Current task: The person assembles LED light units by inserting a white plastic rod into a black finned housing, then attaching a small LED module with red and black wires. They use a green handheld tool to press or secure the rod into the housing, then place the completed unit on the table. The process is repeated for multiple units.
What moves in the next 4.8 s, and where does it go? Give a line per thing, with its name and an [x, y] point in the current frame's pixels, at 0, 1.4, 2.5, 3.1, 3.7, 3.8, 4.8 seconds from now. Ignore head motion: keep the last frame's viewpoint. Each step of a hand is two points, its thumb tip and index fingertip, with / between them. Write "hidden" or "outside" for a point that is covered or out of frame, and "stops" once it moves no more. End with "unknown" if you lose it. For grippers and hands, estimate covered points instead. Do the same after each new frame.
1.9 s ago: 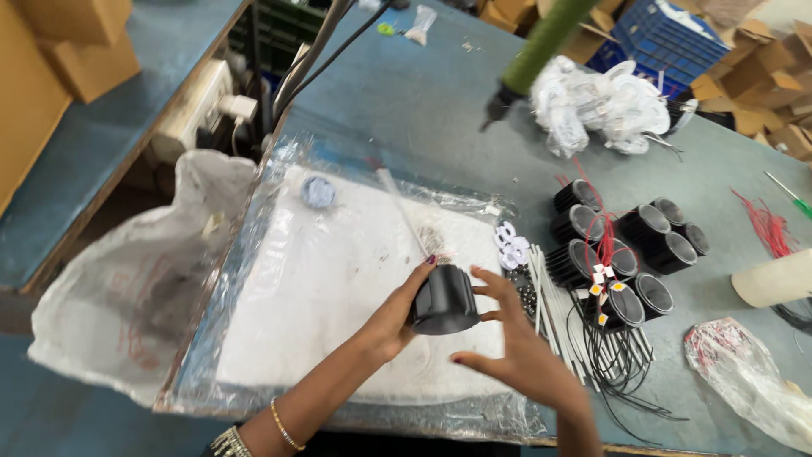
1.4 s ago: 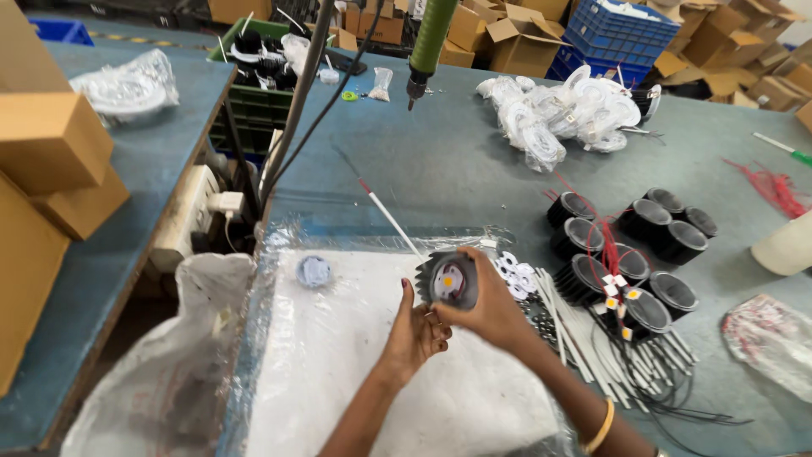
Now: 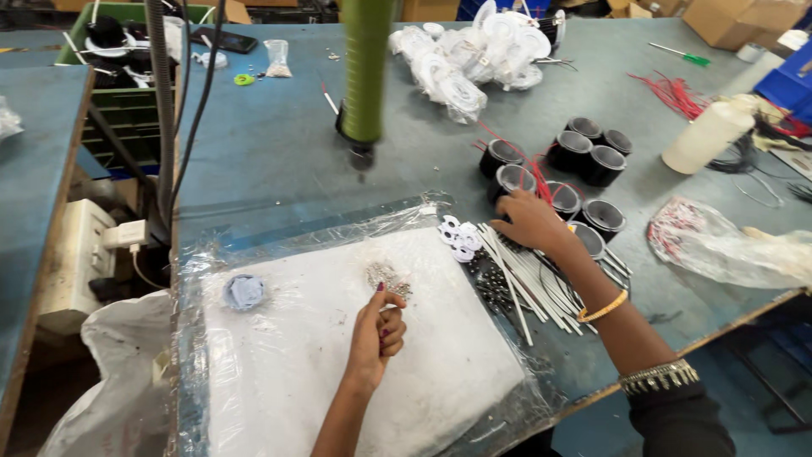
black finned housing: [527, 231] [421, 362] stops
LED module with red and black wires: hidden hidden [449, 445] [386, 313] [404, 315] stops
thin paste applicator stick: hidden hidden hidden hidden [255, 279] [254, 279] [275, 278]
left hand: [380, 292]/[399, 309] [340, 289]/[353, 302] outside/[418, 433] [373, 317]/[382, 325] [398, 311]/[405, 324] [399, 310]/[407, 324] [400, 313]/[411, 327]
right hand: [487, 228]/[494, 214] [564, 230]/[582, 225] [513, 451]/[472, 433] [505, 266]/[493, 260] [279, 300]/[274, 284] [266, 290]/[264, 282] [283, 278]/[281, 279]

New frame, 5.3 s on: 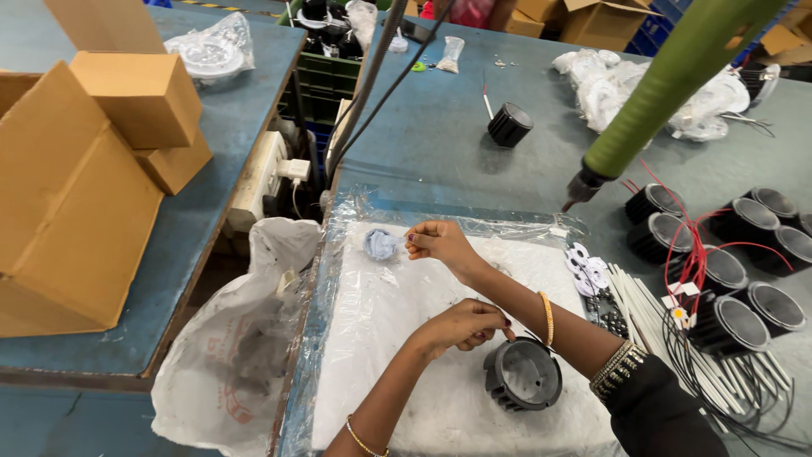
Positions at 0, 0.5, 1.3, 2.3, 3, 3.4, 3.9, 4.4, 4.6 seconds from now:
LED module with red and black wires: [509, 328] [488, 286] [504, 308] [502, 309] [501, 313] [508, 330] [508, 331] [555, 382] [545, 387]
thin paste applicator stick: [398, 240] [507, 248] [533, 309] [519, 325] [434, 267] [396, 241] hidden hidden hidden
left hand: [506, 323]/[509, 339] [477, 288]/[488, 300] [490, 314]/[498, 322] [487, 313]/[496, 320] [485, 313]/[494, 324] [488, 327]/[496, 337] [491, 330]/[496, 338] [526, 389]/[537, 381] [517, 397]/[532, 381]
right hand: [412, 234]/[407, 239] [530, 249]/[520, 252] [546, 327]/[548, 319] [538, 355]/[531, 338] [550, 253]/[541, 249] [404, 240]/[402, 236] [478, 273]/[468, 288] [589, 413]/[554, 378] [588, 418]/[553, 388]

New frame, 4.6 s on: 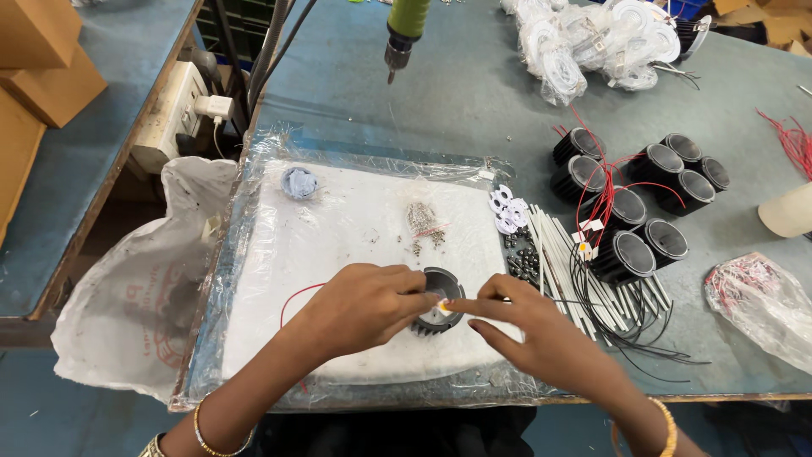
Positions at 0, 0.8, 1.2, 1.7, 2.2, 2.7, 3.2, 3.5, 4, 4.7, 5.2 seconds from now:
black finned housing: [436, 301] [436, 301] [431, 301] [406, 335] [405, 341] [410, 341] [410, 341] [411, 341] [415, 346] stops
LED module with red and black wires: [443, 307] [427, 304] [426, 302] [402, 337] [401, 341] [405, 341] [405, 340] [405, 341] hidden hidden hidden
white plastic LED holder: hidden hidden hidden hidden [511, 216] [430, 317] [405, 342] [404, 343] [408, 352] stops
left hand: [417, 317]/[432, 303] [409, 327]/[405, 314] [444, 350]/[409, 265] [416, 375]/[396, 299] [410, 382]/[394, 305] [415, 381]/[399, 304] [416, 380]/[397, 304] [406, 388]/[371, 312] [396, 337]/[410, 322] [391, 335]/[398, 333] [392, 339]/[401, 332]
right hand: [478, 332]/[449, 308] [477, 323]/[433, 307] [476, 320]/[433, 308] [508, 332]/[477, 311] [513, 234]/[506, 214] [442, 311]/[431, 295] [436, 307]/[429, 298] [444, 345]/[422, 312] [446, 339]/[433, 321] stops

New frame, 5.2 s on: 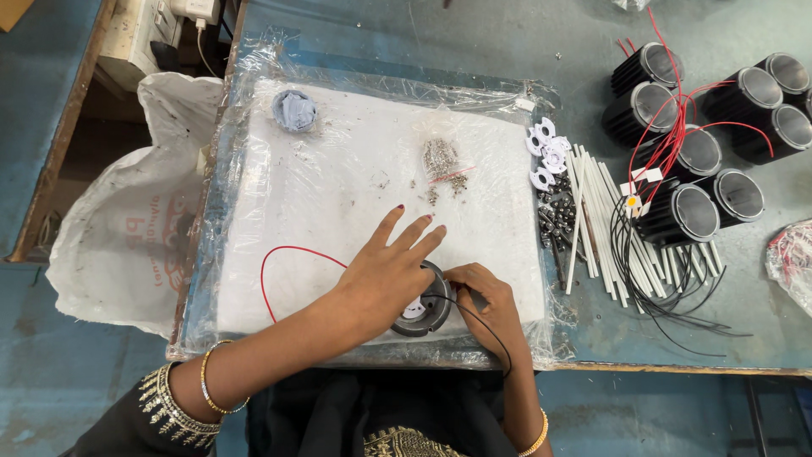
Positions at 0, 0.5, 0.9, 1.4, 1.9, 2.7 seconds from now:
left hand: [399, 292]/[409, 285] [403, 312]/[415, 282] [392, 325]/[398, 291] [393, 317]/[402, 288] [394, 312]/[405, 287] [403, 313]/[411, 293]
right hand: [462, 290]/[446, 278] [407, 350]/[433, 260] [420, 341]/[403, 269] [448, 184]/[440, 178] [447, 186]/[442, 180] [459, 218]/[463, 211]

